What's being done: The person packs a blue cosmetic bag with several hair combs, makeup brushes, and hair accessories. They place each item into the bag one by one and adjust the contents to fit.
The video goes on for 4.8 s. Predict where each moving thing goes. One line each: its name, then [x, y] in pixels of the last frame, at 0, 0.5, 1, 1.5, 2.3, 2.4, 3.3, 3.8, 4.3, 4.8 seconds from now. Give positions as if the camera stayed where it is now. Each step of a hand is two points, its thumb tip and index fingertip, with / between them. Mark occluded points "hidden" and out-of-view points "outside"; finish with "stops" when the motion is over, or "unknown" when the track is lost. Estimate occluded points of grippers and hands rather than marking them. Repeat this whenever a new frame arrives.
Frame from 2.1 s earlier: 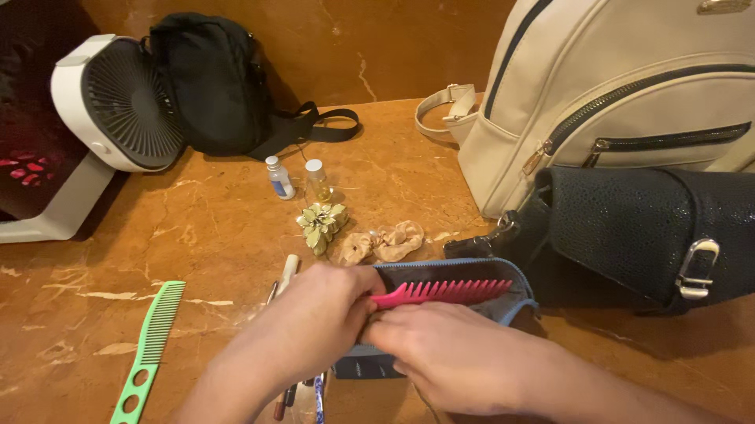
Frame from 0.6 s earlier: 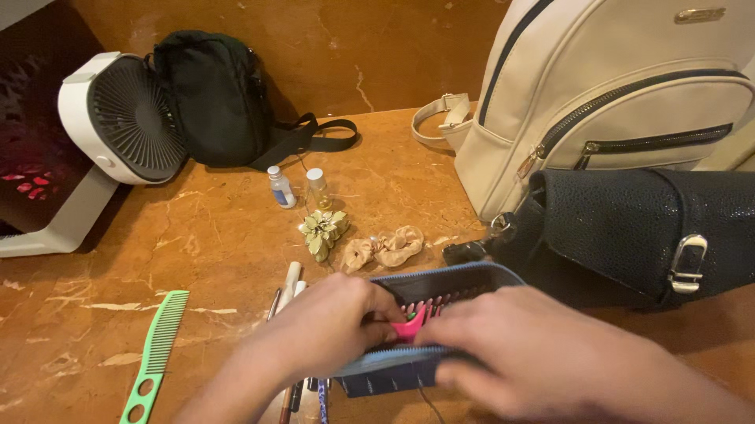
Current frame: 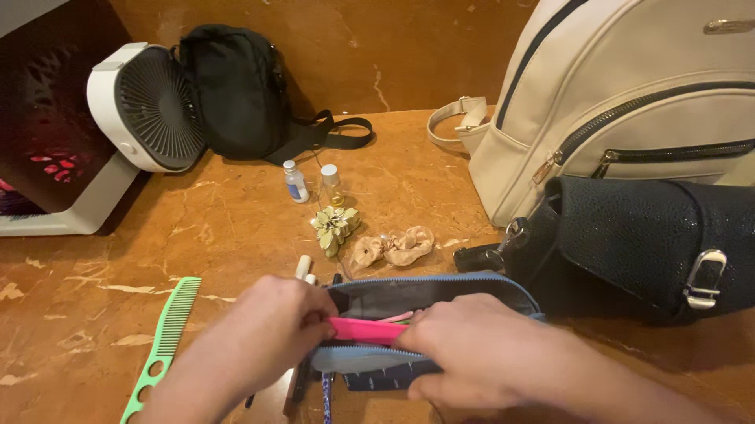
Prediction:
blue cosmetic bag: [419, 324] [427, 324] [416, 325] [420, 327] [435, 330] [437, 330] [422, 331] [390, 340] [291, 363] [291, 363]
hot pink wide-tooth comb: [383, 332] [368, 324] [371, 335] [375, 346] [383, 366] [382, 362] [397, 336] [399, 335] [413, 342] [413, 342]
mint green comb with holes: [164, 347] [164, 347] [164, 347] [164, 347] [164, 347] [164, 347] [164, 347] [164, 347] [166, 346] [102, 394]
left hand: [331, 331]/[334, 317] [344, 324]/[344, 319] [337, 339]/[316, 354] [343, 348]/[346, 335] [365, 353]/[366, 342] [364, 347]/[361, 345] [367, 347]/[366, 333] [367, 312]/[373, 305] [181, 396]/[156, 359] [113, 402]/[122, 379]
right hand: [420, 398]/[418, 364] [392, 377]/[388, 365] [404, 376]/[379, 363] [425, 380]/[398, 361] [435, 392]/[415, 382] [438, 393]/[422, 385] [441, 379]/[443, 372] [419, 373]/[402, 336] [201, 392]/[192, 357] [156, 391]/[131, 373]

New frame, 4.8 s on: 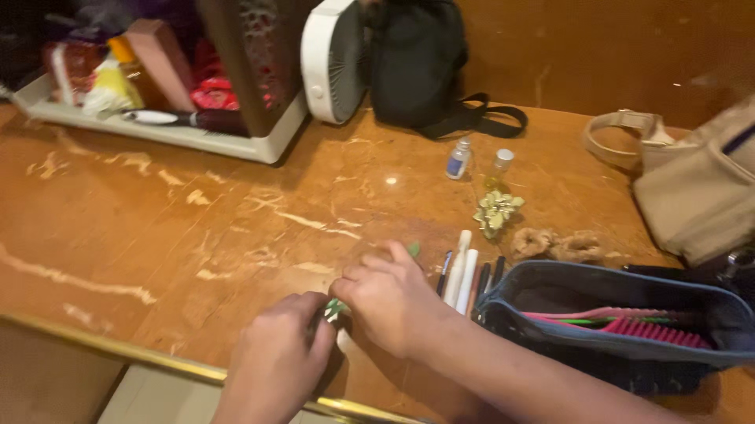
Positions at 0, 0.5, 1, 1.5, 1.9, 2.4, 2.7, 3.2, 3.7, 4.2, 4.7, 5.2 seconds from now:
blue cosmetic bag: [613, 324] [613, 324] [637, 346] [631, 347] [633, 347] [618, 343] [615, 347] [637, 356] [649, 346] [657, 342] [652, 338] [616, 322]
hot pink wide-tooth comb: [619, 329] [619, 329] [619, 329] [619, 329] [619, 329] [619, 329] [619, 329] [619, 329] [619, 329] [619, 329] [693, 351] [751, 284]
mint green comb with holes: [339, 306] [626, 281] [690, 304] [665, 307] [672, 317] [673, 330] [692, 334] [723, 348] outside outside outside outside
left hand: [329, 315]/[327, 298] [522, 279]/[534, 267] [578, 289]/[578, 283] [551, 291]/[550, 277] [552, 299]/[553, 291] [549, 307]/[542, 311] [580, 322]/[574, 318] [600, 337]/[600, 325] [611, 332]/[620, 331] [648, 352]/[635, 300] [652, 325]/[650, 303] outside
right hand: [356, 316]/[339, 295] [593, 301]/[603, 253] [648, 407]/[668, 344] [687, 395]/[673, 335] [699, 393]/[671, 352] [683, 390]/[654, 350] [678, 389]/[649, 348] [678, 382]/[658, 343] [698, 383]/[687, 353] [710, 405]/[703, 378] [689, 412]/[667, 375] [677, 382]/[670, 356]

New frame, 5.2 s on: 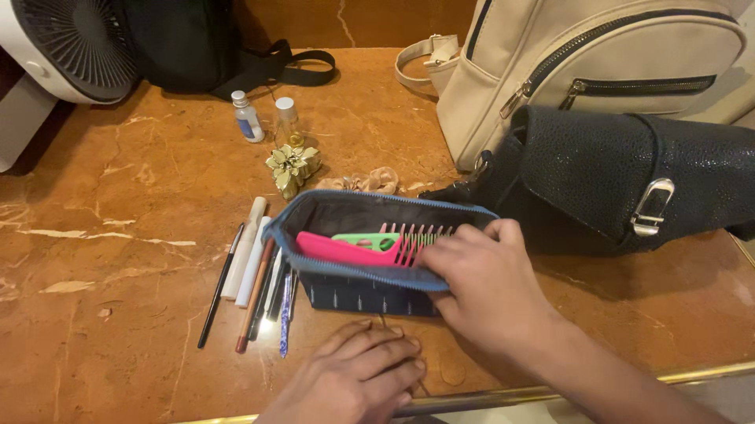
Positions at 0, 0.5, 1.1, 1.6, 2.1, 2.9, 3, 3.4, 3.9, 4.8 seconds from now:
blue cosmetic bag: [377, 253] [372, 250] [358, 209] [352, 218] [356, 225] [366, 237] [365, 238] [357, 235] [365, 239] [365, 239]
blue patterned tweezers: [285, 320] hidden hidden hidden hidden hidden hidden hidden hidden [259, 271]
silver metal tweezers: [272, 286] [272, 286] [272, 286] [272, 286] [272, 286] hidden hidden hidden hidden [243, 274]
left hand: [401, 396]/[415, 368] [337, 338]/[341, 325] [342, 266]/[349, 238] [367, 267]/[363, 240] [372, 283]/[367, 254] [387, 291]/[370, 217] [376, 289]/[368, 235] [374, 282]/[365, 234] [260, 284]/[246, 282] [238, 290]/[224, 285]
right hand: [436, 294]/[426, 272] [416, 318]/[416, 296] [405, 262]/[390, 235] [388, 279]/[377, 234] [385, 238]/[381, 220] [418, 262]/[402, 265] [422, 262]/[400, 263] [412, 256]/[387, 257] [290, 343]/[291, 331] [275, 307]/[265, 294]

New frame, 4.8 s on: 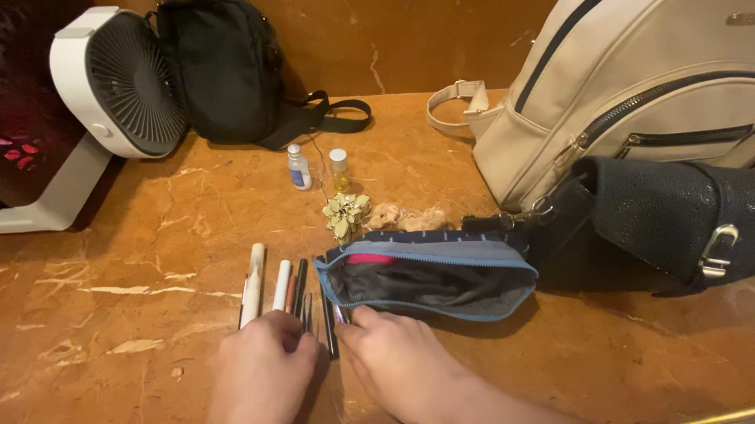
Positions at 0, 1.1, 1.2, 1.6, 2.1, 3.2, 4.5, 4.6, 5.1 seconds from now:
blue cosmetic bag: [427, 276] [443, 258] [446, 257] [447, 262] [454, 267] [441, 275] stops
blue patterned tweezers: [340, 313] [370, 350] [370, 350] [370, 350] [370, 350] [350, 324] [303, 296] [308, 298] [281, 263]
silver metal tweezers: [308, 313] [455, 272] [459, 270] [457, 279] hidden hidden hidden hidden hidden
left hand: [311, 331]/[294, 326] [426, 275]/[422, 270] [433, 272]/[430, 264] [428, 282]/[432, 275] [434, 291]/[437, 287] [351, 330]/[336, 312] [300, 318]/[287, 313] [298, 317]/[287, 312] [265, 279]/[258, 273]
right hand: [355, 348]/[342, 335] [488, 324]/[465, 295] [488, 311]/[469, 297] [497, 312]/[487, 304] [507, 319]/[489, 304] [387, 386]/[373, 353] [327, 356]/[309, 332] [326, 354]/[308, 328] [330, 292]/[306, 246]

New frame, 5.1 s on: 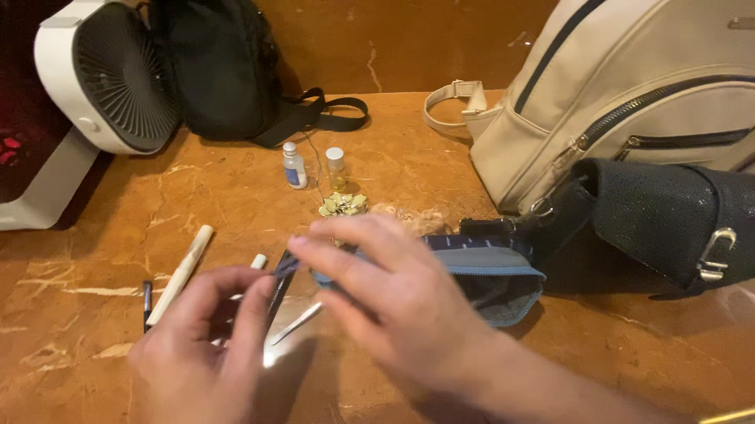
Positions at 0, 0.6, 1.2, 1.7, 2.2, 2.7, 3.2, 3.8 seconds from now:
blue cosmetic bag: [460, 277] [457, 270] [447, 267] [447, 274] [446, 269] [446, 267] [445, 272] [439, 276]
blue patterned tweezers: [284, 269] [469, 291] hidden hidden [457, 293] hidden hidden hidden
slim silver metal tool: [296, 323] [296, 323] [296, 323] hidden hidden hidden hidden [272, 339]
left hand: [265, 284]/[258, 277] [452, 288]/[439, 282] [423, 292]/[427, 282] [420, 296]/[427, 294] [424, 278]/[426, 252] [422, 256]/[421, 251] [409, 271]/[415, 253] [279, 335]/[269, 318]
right hand: [334, 300]/[311, 253] [485, 313]/[485, 293] [468, 313]/[463, 287] [492, 333]/[475, 300] [506, 319]/[469, 305] [494, 315]/[455, 291] [475, 329]/[461, 298] [305, 327]/[301, 315]

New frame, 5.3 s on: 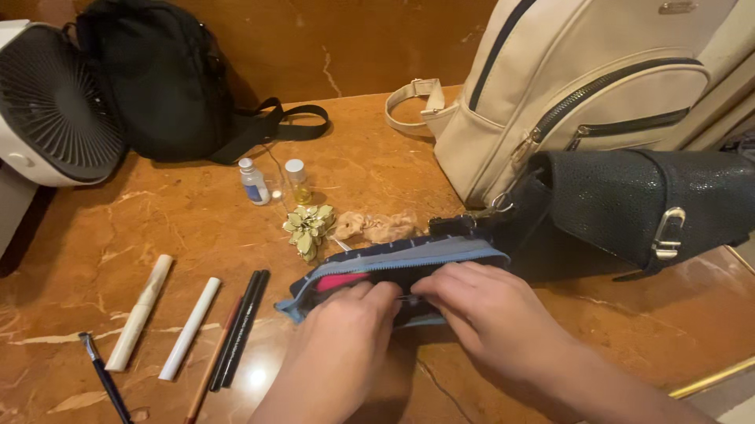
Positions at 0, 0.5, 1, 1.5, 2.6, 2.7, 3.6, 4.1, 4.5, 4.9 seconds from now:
blue cosmetic bag: [395, 280] [402, 288] [397, 283] [399, 285] [412, 272] [414, 271] [389, 292] [394, 298] [392, 302] [391, 306]
left hand: [391, 310]/[393, 297] [373, 314]/[376, 311] [384, 325]/[396, 315] [382, 303]/[379, 291] [390, 307]/[382, 300] [389, 275]/[387, 267] [350, 267]/[374, 254] [356, 289]/[379, 282] [344, 293]/[373, 280] [353, 290]/[391, 274]
right hand: [433, 304]/[423, 291] [433, 316]/[420, 295] [427, 312]/[412, 271] [432, 282]/[432, 270] [440, 322]/[418, 256] [431, 322]/[414, 246] [425, 333]/[396, 298] [424, 328]/[381, 319] [428, 344]/[393, 310] [421, 362]/[391, 306]

